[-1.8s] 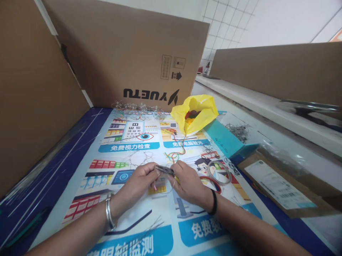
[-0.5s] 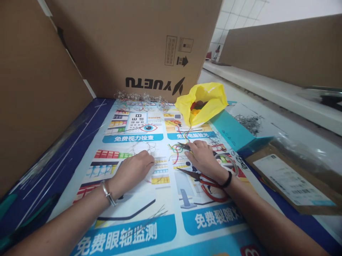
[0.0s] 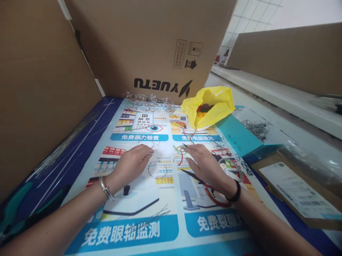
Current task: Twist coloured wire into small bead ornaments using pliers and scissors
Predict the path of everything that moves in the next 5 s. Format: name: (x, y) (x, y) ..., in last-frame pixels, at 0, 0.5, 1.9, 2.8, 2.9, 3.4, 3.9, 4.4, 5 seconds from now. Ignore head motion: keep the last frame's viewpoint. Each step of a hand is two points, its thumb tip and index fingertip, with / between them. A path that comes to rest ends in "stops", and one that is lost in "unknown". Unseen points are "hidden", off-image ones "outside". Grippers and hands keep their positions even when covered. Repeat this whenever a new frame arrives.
left hand: (149, 155)/(154, 155) (144, 179)/(156, 179) (144, 178)/(155, 178) (143, 179)/(154, 179) (144, 179)/(155, 179) (145, 179)/(155, 180) (149, 179)/(151, 185) (148, 179)/(153, 182) (151, 177)/(156, 163)
right hand: (188, 158)/(182, 151) (171, 172)/(160, 168) (167, 167)/(156, 163) (171, 168)/(159, 166) (170, 170)/(159, 170) (163, 173)/(162, 174) (161, 172)/(164, 174) (161, 172)/(164, 175) (161, 171)/(153, 158)

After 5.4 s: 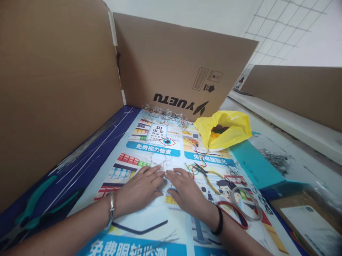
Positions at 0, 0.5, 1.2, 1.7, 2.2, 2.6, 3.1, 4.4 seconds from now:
left hand: (161, 192)/(168, 179) (154, 176)/(157, 176) (158, 187)/(159, 188) (159, 184)/(158, 183) (156, 183)/(161, 181) stops
right hand: (170, 189)/(164, 176) (174, 189)/(170, 178) (171, 192)/(169, 180) (171, 191)/(169, 183) (172, 185)/(169, 185) (172, 185)/(171, 184) (172, 182)/(171, 184) (172, 181)/(172, 185)

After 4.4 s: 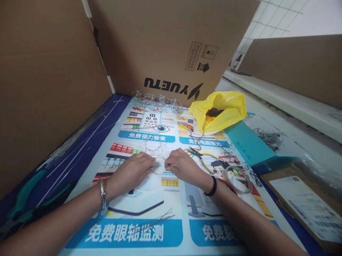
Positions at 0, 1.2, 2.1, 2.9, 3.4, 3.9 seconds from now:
left hand: (153, 169)/(158, 167) (148, 161)/(152, 161) (152, 167)/(155, 161) (153, 173)/(158, 172) (150, 169)/(155, 164) (152, 170)/(156, 166)
right hand: (167, 166)/(167, 170) (172, 162)/(170, 163) (162, 175)/(163, 163) (167, 176)/(157, 175) (168, 175)/(162, 175) (162, 176)/(156, 159)

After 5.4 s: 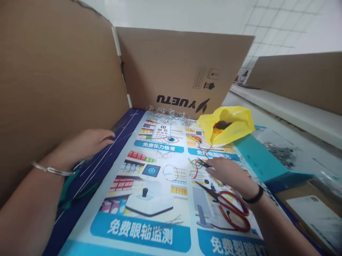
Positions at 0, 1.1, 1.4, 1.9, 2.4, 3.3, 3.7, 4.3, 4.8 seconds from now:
bunch of long straight silver wires: hidden hidden hidden hidden hidden hidden hidden (113, 127) (114, 112)
right hand: (209, 166)/(209, 166) (172, 221)/(167, 224) (176, 210)/(171, 218) (178, 212)/(176, 219) (180, 213)/(177, 219) (174, 204)/(172, 205) stops

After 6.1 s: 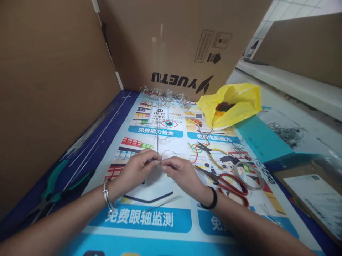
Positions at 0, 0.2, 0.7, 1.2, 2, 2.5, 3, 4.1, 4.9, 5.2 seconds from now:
bunch of long straight silver wires: (158, 107) (167, 99) (141, 98) (158, 107) (163, 113) (155, 111) (164, 122) (170, 124) (175, 130) (176, 131)
left hand: (158, 161)/(162, 164) (159, 161)/(163, 164) (158, 164)/(162, 167) (156, 166)/(158, 168) (158, 168)/(160, 170) (159, 168)/(161, 170) (161, 169)/(160, 175) (160, 165)/(157, 169) stops
right hand: (163, 167)/(161, 169) (162, 167)/(160, 171) (161, 168)/(158, 172) (160, 169)/(157, 172) (160, 169)/(161, 176) (162, 171)/(163, 179) (163, 174)/(164, 180) (213, 158)/(213, 152) (220, 152)/(217, 149) (220, 158)/(219, 156)

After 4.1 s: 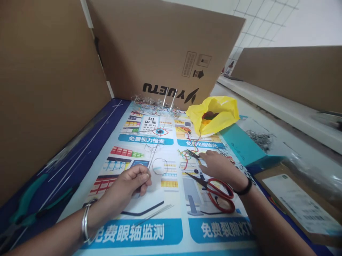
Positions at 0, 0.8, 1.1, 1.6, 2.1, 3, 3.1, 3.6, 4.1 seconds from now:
bunch of long straight silver wires: (160, 133) (165, 139) (166, 139) (167, 142) (166, 150) (172, 167) (172, 168) (195, 173) (195, 171)
red-handled scissors: (211, 188) (211, 188) (211, 188) (209, 186) (194, 196) (179, 198) (179, 198) (202, 203) (196, 196)
left hand: (150, 174)/(147, 179) (151, 174)/(147, 182) (151, 174)/(148, 181) (150, 176)/(147, 183) (152, 179)/(149, 186) (159, 189)/(154, 198) (160, 190)/(154, 199) (180, 198)/(175, 198) (178, 198)/(174, 195)
right hand: (202, 164)/(201, 159) (207, 158)/(205, 156) (208, 164)/(207, 162) (214, 190)/(206, 183) (191, 205)/(187, 186) (170, 206)/(175, 199) (170, 204)/(174, 199) (190, 210)/(192, 209) (192, 212)/(192, 210)

